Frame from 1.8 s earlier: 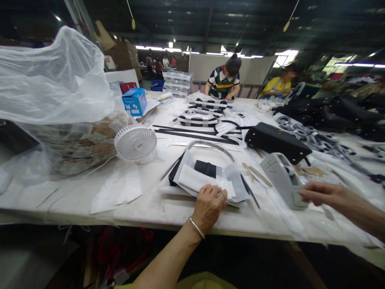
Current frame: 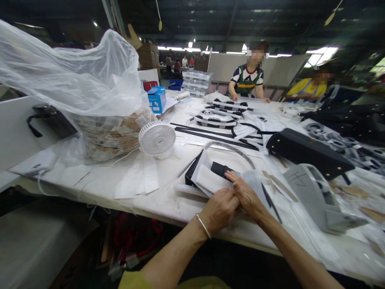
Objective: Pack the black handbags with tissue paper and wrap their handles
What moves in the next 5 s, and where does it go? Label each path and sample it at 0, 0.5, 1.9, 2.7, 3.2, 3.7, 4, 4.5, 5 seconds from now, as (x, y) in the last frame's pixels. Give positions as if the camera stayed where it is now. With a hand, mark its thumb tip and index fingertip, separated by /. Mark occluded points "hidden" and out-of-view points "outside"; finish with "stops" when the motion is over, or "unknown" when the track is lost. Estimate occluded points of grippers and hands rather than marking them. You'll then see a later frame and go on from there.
left hand: (240, 206)/(241, 202) (205, 185)/(203, 169) (193, 188)/(194, 177) (197, 188)/(189, 172) (197, 194)/(192, 170) (206, 189)/(214, 180) (206, 187)/(211, 181) (205, 192)/(214, 186) (200, 187)/(209, 180)
right hand: (231, 186)/(223, 176) (214, 196)/(214, 174) (209, 192)/(202, 180) (204, 199)/(207, 179) (214, 192)/(209, 179) (215, 191)/(211, 183) (220, 191)/(214, 178) (217, 192)/(212, 184) (307, 212)/(304, 212)

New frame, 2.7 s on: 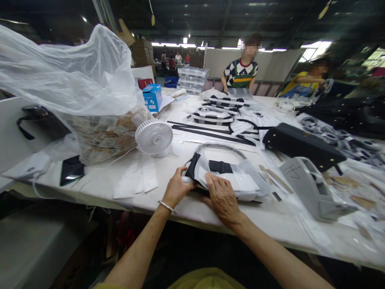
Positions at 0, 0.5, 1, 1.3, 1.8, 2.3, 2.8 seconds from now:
left hand: (195, 184)/(187, 169) (196, 190)/(190, 166) (204, 185)/(212, 176) (204, 183)/(209, 177) (203, 187)/(212, 181) (199, 183)/(207, 175) (200, 183)/(207, 175)
right hand: (202, 194)/(205, 175) (213, 187)/(207, 175) (213, 186)/(209, 179) (218, 186)/(212, 174) (216, 187)/(210, 179) (301, 201)/(299, 202) (326, 214)/(320, 214)

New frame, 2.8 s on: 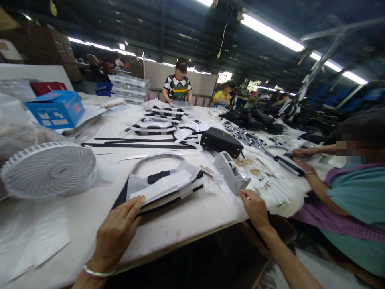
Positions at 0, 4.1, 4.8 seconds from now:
black handbag wrapped in white tissue: (162, 186) (150, 159) (161, 171)
long white tissue paper strip: hidden (155, 190) (147, 206)
left hand: (137, 211)/(143, 198) (122, 192)/(117, 179) (131, 197)/(135, 182)
right hand: (240, 192)/(238, 192) (161, 175)/(162, 173) (154, 229)/(150, 227)

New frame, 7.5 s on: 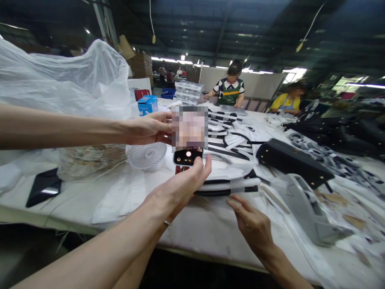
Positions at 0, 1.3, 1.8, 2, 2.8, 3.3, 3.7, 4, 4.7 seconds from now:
black handbag wrapped in white tissue: (218, 181) (238, 181) (240, 185) (242, 185) (222, 174) (220, 190) (219, 189) (219, 188) (220, 193)
long white tissue paper strip: hidden hidden hidden hidden (205, 216) (207, 213) (203, 209) (202, 208) (207, 208)
left hand: (189, 181)/(206, 179) (208, 186)/(213, 181) (207, 185)/(213, 179) (211, 194)/(220, 186) (194, 185)/(199, 172) (198, 209)/(207, 202) (198, 210)/(206, 200) (200, 213)/(205, 203) (200, 213)/(209, 205)
right hand: (237, 207)/(226, 200) (238, 211)/(244, 201) (234, 223)/(231, 218) (235, 224)/(230, 218) (216, 247)/(204, 253) (204, 237)/(199, 241) (209, 220)/(202, 224) (210, 217)/(204, 220) (201, 182)/(196, 180)

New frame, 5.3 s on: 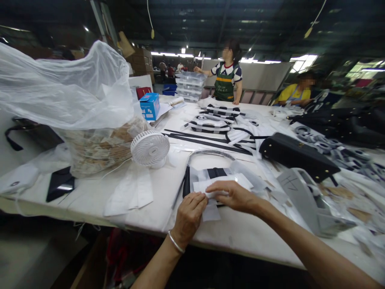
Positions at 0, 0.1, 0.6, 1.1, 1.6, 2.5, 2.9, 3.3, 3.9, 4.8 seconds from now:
long white tissue paper strip: (210, 208) (210, 211) (209, 213) (208, 215) (210, 207) (209, 196) (208, 193) (202, 188) (204, 186) (201, 183)
left hand: (203, 205)/(210, 200) (204, 205)/(211, 199) (207, 200)/(208, 202) (203, 202)/(207, 204) (206, 202)/(210, 202) (203, 194)/(203, 200) (209, 197)/(212, 193) (211, 207)/(216, 195) (207, 206)/(216, 196) (198, 201)/(210, 193)
right hand: (216, 195)/(205, 191) (221, 213)/(205, 202) (221, 218)/(212, 220) (222, 220)/(213, 222) (223, 228)/(215, 233) (207, 186)/(208, 189) (208, 187)/(209, 188) (209, 187)/(209, 187) (239, 172)/(236, 173) (235, 175)/(239, 161)

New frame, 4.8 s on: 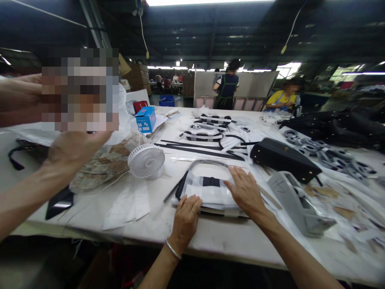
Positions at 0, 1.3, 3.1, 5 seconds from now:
right hand: (226, 182)/(229, 168) (196, 192)/(192, 187) unknown

